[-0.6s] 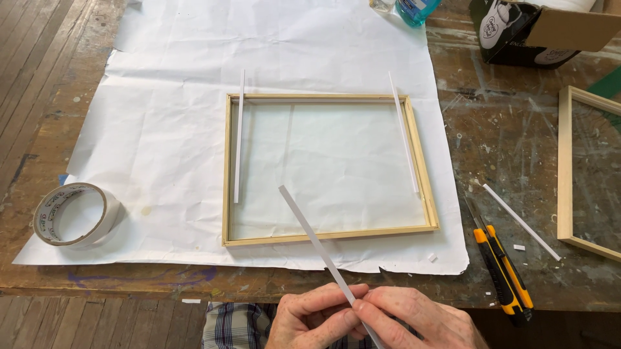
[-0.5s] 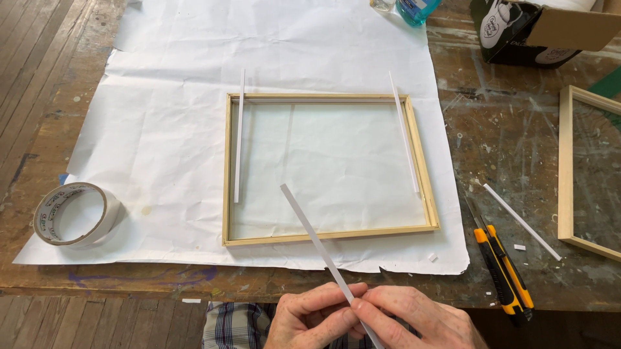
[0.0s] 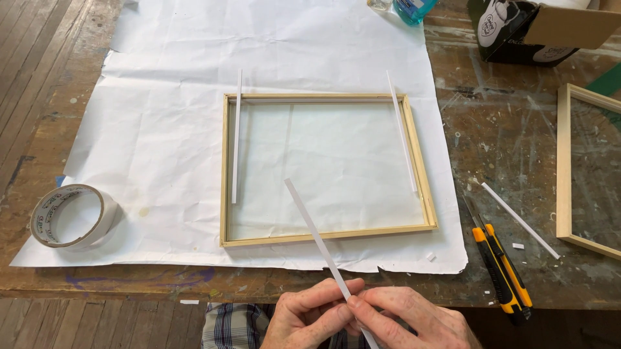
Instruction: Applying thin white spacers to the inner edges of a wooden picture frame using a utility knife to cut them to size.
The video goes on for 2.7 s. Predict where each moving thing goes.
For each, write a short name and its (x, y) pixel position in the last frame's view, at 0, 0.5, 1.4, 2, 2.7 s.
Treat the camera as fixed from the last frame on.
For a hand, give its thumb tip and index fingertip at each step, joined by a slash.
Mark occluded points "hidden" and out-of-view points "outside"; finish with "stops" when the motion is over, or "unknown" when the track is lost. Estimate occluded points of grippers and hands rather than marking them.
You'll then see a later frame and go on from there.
thin white spacer strip: (336, 272) (332, 272) (352, 270) (367, 266) (356, 258)
left hand: (353, 309)/(364, 284) (348, 310)/(360, 284) (347, 318)/(359, 287) (347, 307)/(343, 289) (345, 321)/(350, 289)
right hand: (365, 326)/(347, 299) (369, 335)/(361, 309) (361, 310)/(354, 317) (351, 309)/(349, 304) (375, 285)/(364, 285)

